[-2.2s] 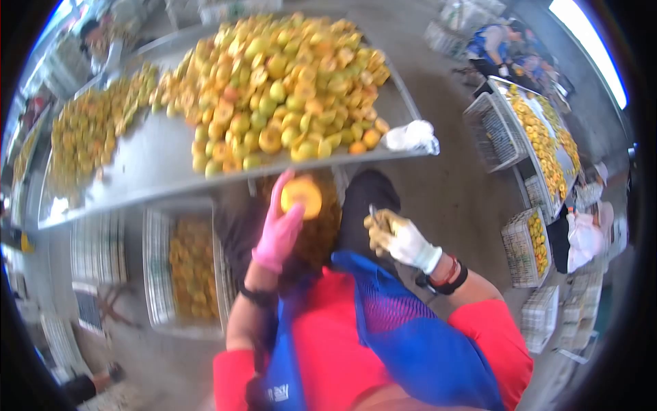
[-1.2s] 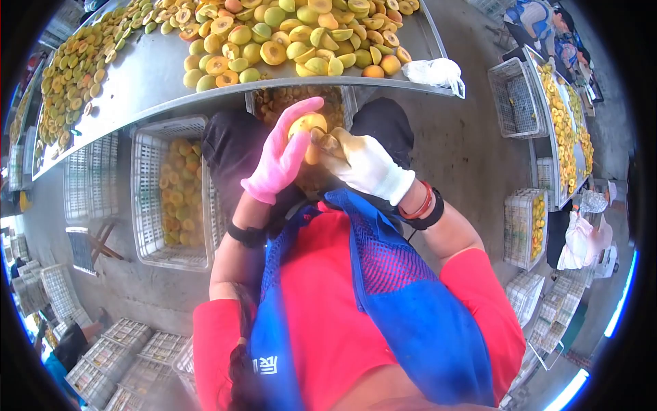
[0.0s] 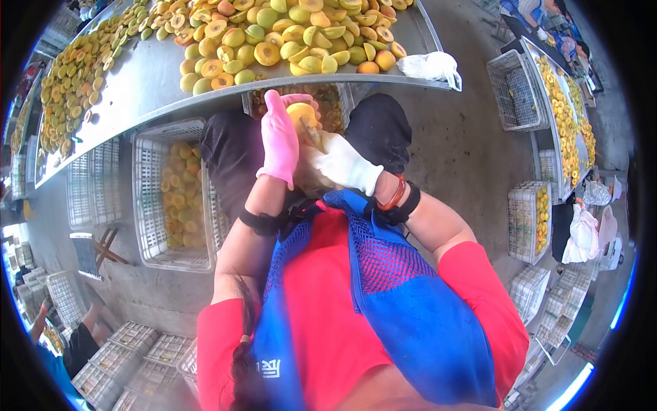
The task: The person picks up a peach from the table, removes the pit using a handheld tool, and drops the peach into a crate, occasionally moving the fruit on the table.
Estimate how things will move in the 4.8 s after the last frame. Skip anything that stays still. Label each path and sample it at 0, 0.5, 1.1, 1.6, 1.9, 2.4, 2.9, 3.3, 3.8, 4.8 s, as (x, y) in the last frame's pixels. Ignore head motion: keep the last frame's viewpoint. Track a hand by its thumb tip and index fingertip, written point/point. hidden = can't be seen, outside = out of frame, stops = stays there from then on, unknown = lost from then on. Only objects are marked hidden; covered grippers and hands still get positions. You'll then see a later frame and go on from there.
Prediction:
metal pitting tool with wooden handle: (312, 135) (306, 135) (309, 137) (306, 141) (305, 138) (305, 139) (300, 144) (294, 138) (292, 130) (331, 112)
yellow peach half: (302, 119) (300, 117) (303, 115) (300, 120) (300, 116) (304, 115) (302, 124) (292, 118) (185, 149) hidden
left hand: (271, 90)/(309, 100) (274, 91)/(304, 99) (279, 94)/(304, 96) (274, 97)/(301, 104) (274, 99)/(298, 100) (273, 95)/(305, 94) (259, 93)/(314, 102) (246, 86)/(299, 94) (154, 145)/(176, 131) (286, 107)/(280, 96)
right hand: (301, 144)/(305, 152) (299, 145)/(303, 155) (297, 149)/(305, 158) (295, 163)/(300, 168) (292, 154)/(300, 161) (293, 155)/(305, 164) (293, 159)/(311, 171) (282, 155)/(293, 161) (288, 148)/(293, 148) (336, 132)/(329, 116)

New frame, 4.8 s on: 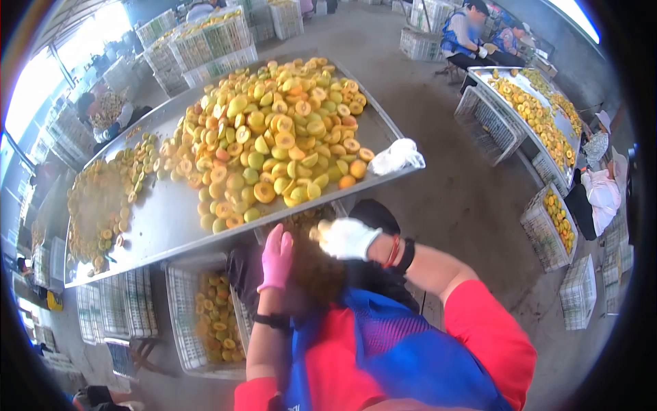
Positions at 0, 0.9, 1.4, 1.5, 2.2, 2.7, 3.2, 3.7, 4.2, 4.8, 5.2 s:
metal pitting tool with wooden handle: (318, 232) (266, 286) (199, 352) (232, 357) (337, 251) (336, 247) (358, 253) (356, 254) (345, 250) (324, 247) (323, 248)
large yellow-orange peach half: (264, 192) (264, 192) (264, 192) (264, 192) (264, 192) (264, 192) (265, 198) (266, 205) (289, 230) (299, 236) (307, 233)
left hand: (286, 236)/(280, 227) (314, 257)/(310, 254) (314, 257)/(313, 254) (315, 257)/(313, 254) (230, 209)/(211, 203) (250, 193)/(235, 188) (276, 195)/(263, 183) (269, 198)/(258, 195) (290, 225)/(289, 217) (300, 231)/(294, 215) (291, 229)/(299, 217)
right hand: (326, 246)/(318, 235) (307, 313)/(308, 295) (307, 316)/(307, 298) (308, 314)/(310, 298) (346, 268)/(343, 262) (339, 258)/(335, 252) (358, 267)/(353, 260) (356, 265)/(356, 264) (352, 276)/(343, 264) (325, 262)/(332, 252) (316, 261)/(321, 255)

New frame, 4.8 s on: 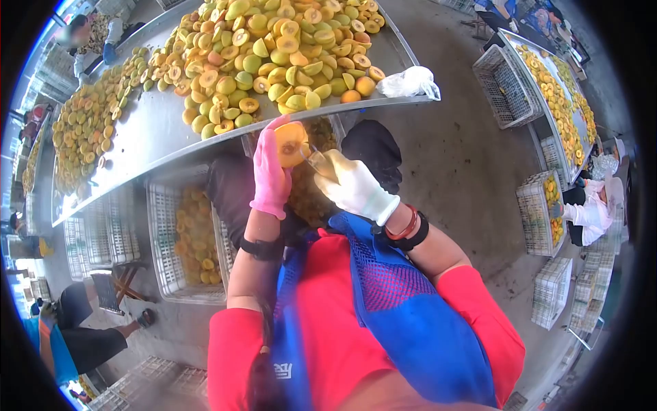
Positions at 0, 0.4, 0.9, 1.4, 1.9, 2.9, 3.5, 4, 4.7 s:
metal pitting tool with wooden handle: (318, 161) (317, 162) (315, 170) (319, 174) (308, 176) (301, 172) (320, 174) stops
large yellow-orange peach half: (291, 144) (300, 142) (301, 146) (311, 149) (298, 148) hidden hidden hidden hidden
left hand: (292, 137)/(288, 119) (282, 135)/(293, 122) (292, 143)/(292, 125) (302, 145)/(308, 129) (274, 131)/(297, 128) (174, 216)/(159, 215) (255, 110)/(240, 101) (261, 105)/(249, 97) (254, 102)/(247, 99)
right hand: (317, 179)/(326, 168) (307, 177)/(313, 171) (304, 184)/(312, 186) (308, 186)/(319, 191) (305, 189)/(315, 194) (307, 188)/(314, 183) (321, 187)/(326, 185) (321, 193)/(328, 192) (324, 194)/(326, 190)

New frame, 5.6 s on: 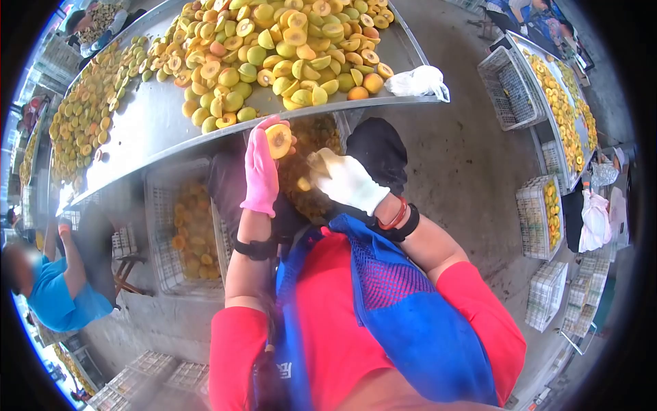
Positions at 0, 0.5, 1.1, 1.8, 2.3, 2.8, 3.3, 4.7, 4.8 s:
metal pitting tool with wooden handle: (316, 164) (317, 162) (317, 161) (318, 164) (320, 187) (316, 184) (322, 183) (342, 179) (344, 180)
small yellow-orange peach half: (277, 141) (301, 155) (304, 154) (311, 145) (317, 166) (189, 182) hidden hidden hidden
left hand: (259, 129)/(279, 119) (280, 132)/(306, 138) (278, 118)/(314, 145) (290, 129)/(318, 127) (289, 133)/(331, 153) (173, 173)/(178, 169) (240, 155)/(237, 153) (231, 112)/(211, 110) (229, 110)/(209, 108)
right hand: (315, 175)/(318, 165) (318, 175)/(320, 165) (318, 175)/(324, 165) (309, 178)/(306, 165) (323, 210)/(327, 206) (316, 203)/(320, 201) (320, 197)/(321, 195) (333, 192)/(337, 191) (335, 194)/(339, 192)

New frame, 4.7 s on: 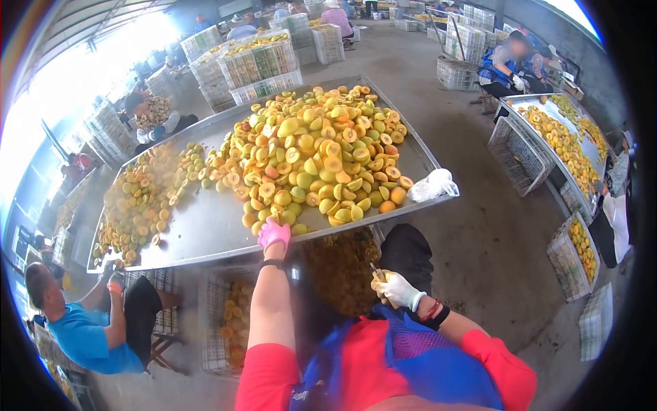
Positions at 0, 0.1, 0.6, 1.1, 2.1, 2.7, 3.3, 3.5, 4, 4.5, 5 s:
metal pitting tool with wooden handle: (379, 274) (380, 275) (374, 284) (375, 275) (351, 250) (346, 254) (345, 263) (344, 263) (345, 258) (345, 264) (348, 274)
yellow peach half: hidden hidden hidden (290, 220) (338, 240) (336, 244) (336, 252) (335, 252) (335, 247) (340, 250) (343, 261)
left hand: (288, 226)/(271, 223) (286, 224)/(270, 221) (286, 226)/(269, 219) (279, 217)/(285, 210) (330, 240)/(331, 226) (335, 251)/(330, 231) (331, 246)/(333, 236) (331, 247)/(333, 237) (329, 254)/(331, 234) (334, 241)/(337, 236) (344, 256)/(344, 245)
right hand: (372, 285)/(375, 284) (374, 287)/(377, 285) (368, 296)/(369, 294) (371, 286)/(372, 285) (346, 260)/(348, 258) (343, 265)/(343, 269) (340, 273)/(338, 272) (341, 274)/(340, 276) (343, 270)/(343, 271) (341, 275)/(345, 275) (347, 286)/(351, 285)

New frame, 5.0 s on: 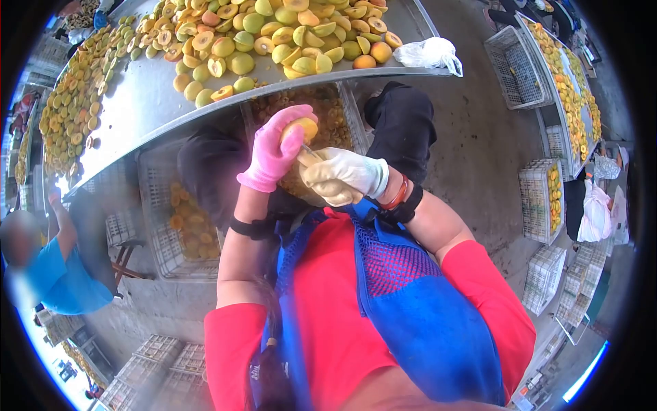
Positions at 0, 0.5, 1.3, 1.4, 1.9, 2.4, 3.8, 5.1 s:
metal pitting tool with wooden handle: (309, 156) (305, 157) (313, 153) (315, 151) (320, 143) (325, 141) (338, 125) (316, 152)
yellow peach half: (301, 132) (250, 127) hidden hidden hidden hidden hidden hidden
orange peach half with dark centre: (222, 92) (222, 92) (225, 89) (227, 86) (248, 78) (246, 79) (306, 119) (308, 133)
left hand: (303, 128)/(304, 108) (217, 114)/(251, 103) (227, 86)/(212, 97) (231, 86)/(216, 94) (249, 83)/(243, 75) (252, 80)/(237, 81) (280, 100)/(309, 96) (277, 109)/(314, 117)
right hand: (307, 176)/(313, 173) (310, 181)/(311, 178) (308, 173)/(313, 166) (309, 169)/(315, 165) (315, 161)/(318, 158) (319, 158)/(323, 157) (325, 137)/(328, 125) (313, 173)/(312, 175)

